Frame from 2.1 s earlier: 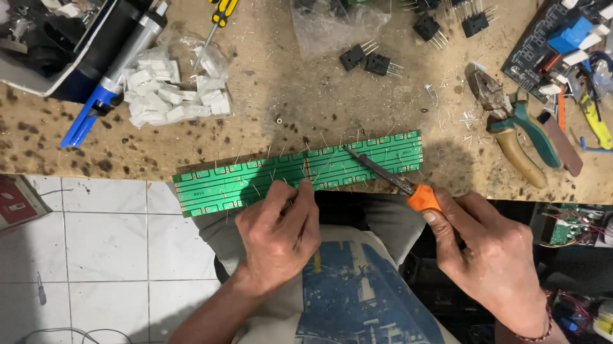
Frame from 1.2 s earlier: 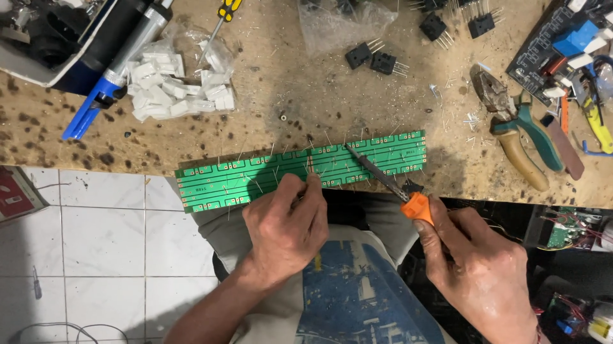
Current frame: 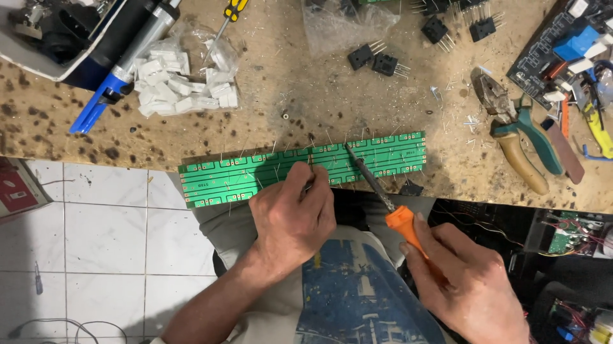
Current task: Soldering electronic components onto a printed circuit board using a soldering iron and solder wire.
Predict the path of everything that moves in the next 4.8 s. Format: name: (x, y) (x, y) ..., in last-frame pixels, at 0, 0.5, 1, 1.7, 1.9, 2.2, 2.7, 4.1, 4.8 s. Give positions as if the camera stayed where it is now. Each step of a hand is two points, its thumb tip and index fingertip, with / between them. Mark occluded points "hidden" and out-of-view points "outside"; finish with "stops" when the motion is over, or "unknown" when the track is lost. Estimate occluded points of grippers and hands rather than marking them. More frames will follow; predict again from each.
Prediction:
orange-handled soldering iron: (400, 219) (402, 219) (408, 223) (416, 207) (415, 204) stops
coil of thin solder wire: (310, 183) (311, 183) (307, 184) (305, 180) (302, 179) (302, 179) (303, 176) (303, 182) (292, 190)
left hand: (317, 179)/(324, 179) (317, 177)/(324, 177) (314, 181)/(321, 179) (306, 176)/(315, 172) (306, 174)/(313, 171) (307, 178)/(314, 171) (309, 176)/(316, 168) (295, 186)/(308, 166) (294, 182)/(295, 175)
right hand: (412, 252)/(410, 221) (413, 252)/(412, 222) (417, 254)/(419, 228) (433, 225)/(430, 205) (431, 223)/(429, 204) (427, 222)/(424, 203) stops

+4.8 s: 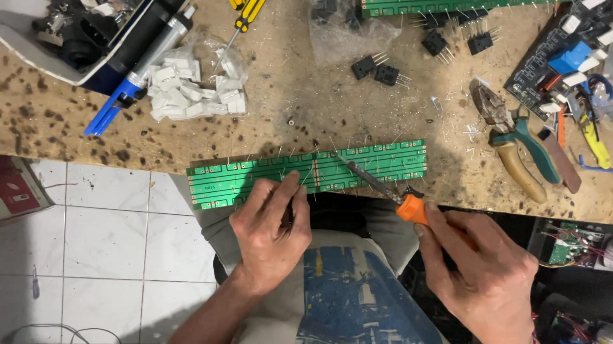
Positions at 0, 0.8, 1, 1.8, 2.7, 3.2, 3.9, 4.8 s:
orange-handled soldering iron: (412, 208) (398, 207) (397, 207) (396, 208) (413, 214) (427, 222) (417, 223) (410, 228)
coil of thin solder wire: (297, 192) (297, 188) (298, 189) (301, 185) (300, 203) (317, 199) (322, 195) (325, 195)
left hand: (299, 184)/(300, 177) (298, 179)/(302, 173) (300, 181)/(303, 175) (301, 178)/(306, 171) (304, 196)/(304, 192) (324, 192)/(320, 186) (325, 188)/(326, 183) (327, 188)/(328, 185)
right hand: (425, 226)/(426, 210) (411, 225)/(412, 205) (411, 224)/(410, 206) (409, 225)/(409, 206) (427, 232)/(430, 213) (440, 241)/(441, 217) (432, 246)/(432, 220) (424, 256)/(420, 225)

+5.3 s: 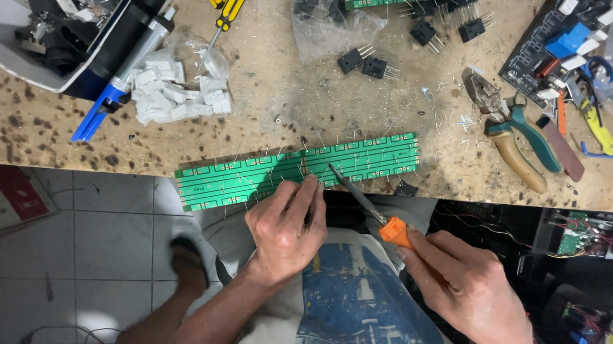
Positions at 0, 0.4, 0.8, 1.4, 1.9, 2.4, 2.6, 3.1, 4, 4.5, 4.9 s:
orange-handled soldering iron: (395, 230) (394, 230) (393, 231) (402, 231) (397, 230) (414, 231) (415, 224) (423, 212) (416, 207) stops
coil of thin solder wire: (315, 191) (316, 191) (317, 191) (288, 211) (294, 211) (300, 211) (301, 205) (312, 205) stops
left hand: (317, 185)/(316, 179) (318, 186)/(318, 178) (319, 182)/(319, 178) (285, 212)/(292, 197) (297, 210)/(300, 200) (301, 207)/(301, 199) (311, 194)/(300, 186) (318, 194)/(310, 195) (321, 186)/(314, 188) (321, 186)/(314, 186) (320, 190)/(315, 191)
right hand: (405, 257)/(404, 236) (406, 256)/(403, 232) (406, 256)/(404, 234) (415, 257)/(413, 231) (408, 254)/(407, 233) (434, 266)/(435, 241) (433, 252)/(433, 226) (440, 233)/(439, 214) (439, 225)/(432, 214) (437, 226)/(432, 212) (436, 231)/(431, 211)

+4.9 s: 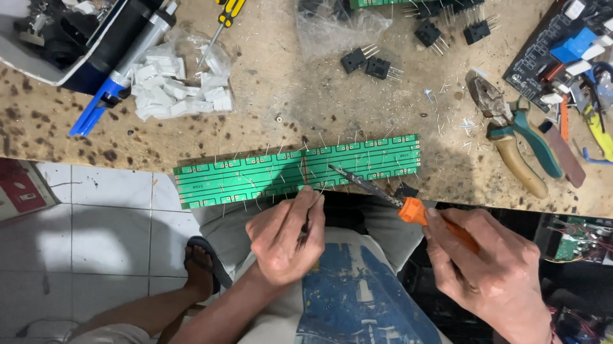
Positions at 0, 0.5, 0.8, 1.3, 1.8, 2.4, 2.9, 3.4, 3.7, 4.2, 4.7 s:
orange-handled soldering iron: (413, 210) (414, 212) (437, 216) (421, 204) (414, 202) (417, 191) (422, 187) (419, 189) (419, 188) (438, 185) (423, 192)
coil of thin solder wire: (312, 204) (294, 217) (294, 214) (304, 189) (304, 188) (306, 187) (307, 186) (309, 185) (304, 200) (302, 218) (301, 187)
left hand: (319, 192)/(313, 193) (304, 206)/(291, 205) (303, 201)/(292, 200) (308, 181)/(305, 177) (311, 178)/(305, 175) (309, 176)/(308, 174) (309, 172)/(309, 175) (310, 173)/(310, 176) (310, 189)/(306, 190) (311, 209)/(303, 206) (305, 177)/(302, 175)
right hand: (433, 236)/(429, 216) (433, 234)/(430, 218) (452, 243)/(457, 225) (440, 228)/(438, 212) (441, 224)/(433, 201) (441, 206)/(431, 191) (452, 208)/(440, 185) (449, 217)/(441, 190) (450, 217)/(441, 193) (464, 203)/(460, 190) (445, 211)/(440, 194)

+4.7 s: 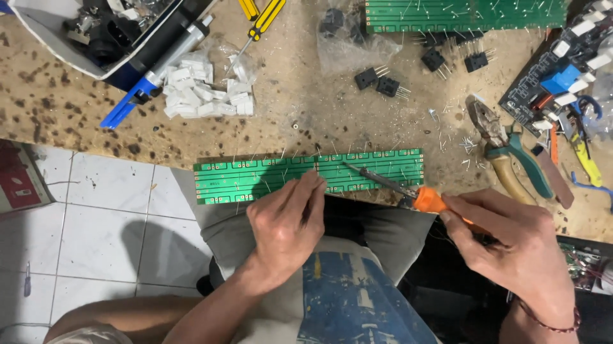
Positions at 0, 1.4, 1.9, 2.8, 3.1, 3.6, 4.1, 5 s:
orange-handled soldering iron: (428, 200) (423, 198) (423, 196) (429, 232) (429, 233) (466, 217) (450, 216) (464, 235)
coil of thin solder wire: (317, 187) (325, 184) (321, 190) (378, 255) (380, 250) (373, 252) (371, 257) (353, 229)
left hand: (321, 178)/(319, 176) (328, 174)/(328, 173) (325, 180)/(325, 178) (387, 271)/(387, 243) (387, 259)/(383, 240) (367, 259)/(372, 252) (368, 262)/(375, 254) (350, 229)/(355, 230)
right hand: (448, 218)/(444, 202) (448, 212)/(440, 198) (446, 212)/(440, 199) (393, 252)/(391, 238) (393, 256)/(391, 240) (423, 237)/(428, 225) (414, 235)/(418, 222) (471, 250)/(473, 225)

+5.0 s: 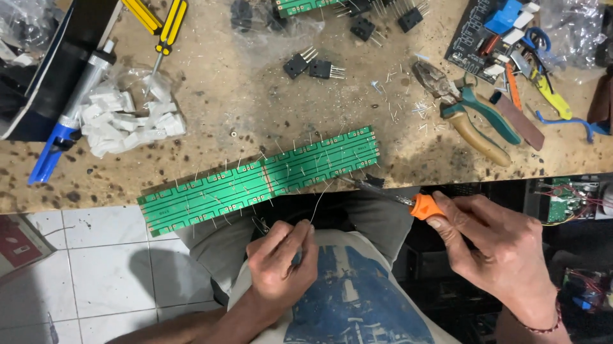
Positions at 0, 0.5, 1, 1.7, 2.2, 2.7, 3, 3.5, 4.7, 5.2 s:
orange-handled soldering iron: (425, 206) (422, 204) (422, 202) (422, 202) (426, 201) (425, 198) (418, 199) (416, 198) (418, 195) (420, 194)
coil of thin solder wire: (310, 226) (310, 222) (312, 220) (311, 223) (309, 223) (311, 213) (311, 209) (311, 207) (313, 204) (308, 208)
left hand: (308, 227)/(312, 227) (308, 224)/(312, 222) (313, 224)/(316, 219) (313, 229)/(314, 220) (309, 225)/(309, 222) (309, 217)/(312, 212) (307, 208)/(313, 209) (310, 207)/(313, 207) (309, 203)/(315, 205) (304, 208)/(308, 209)
right hand: (435, 221)/(432, 194) (433, 218)/(431, 193) (433, 216)/(429, 193) (435, 218)/(434, 195) (438, 215)/(444, 203) (433, 212)/(439, 191) (427, 213)/(431, 194) (426, 214)/(430, 195) (428, 207)/(434, 198) (431, 206)/(436, 196)

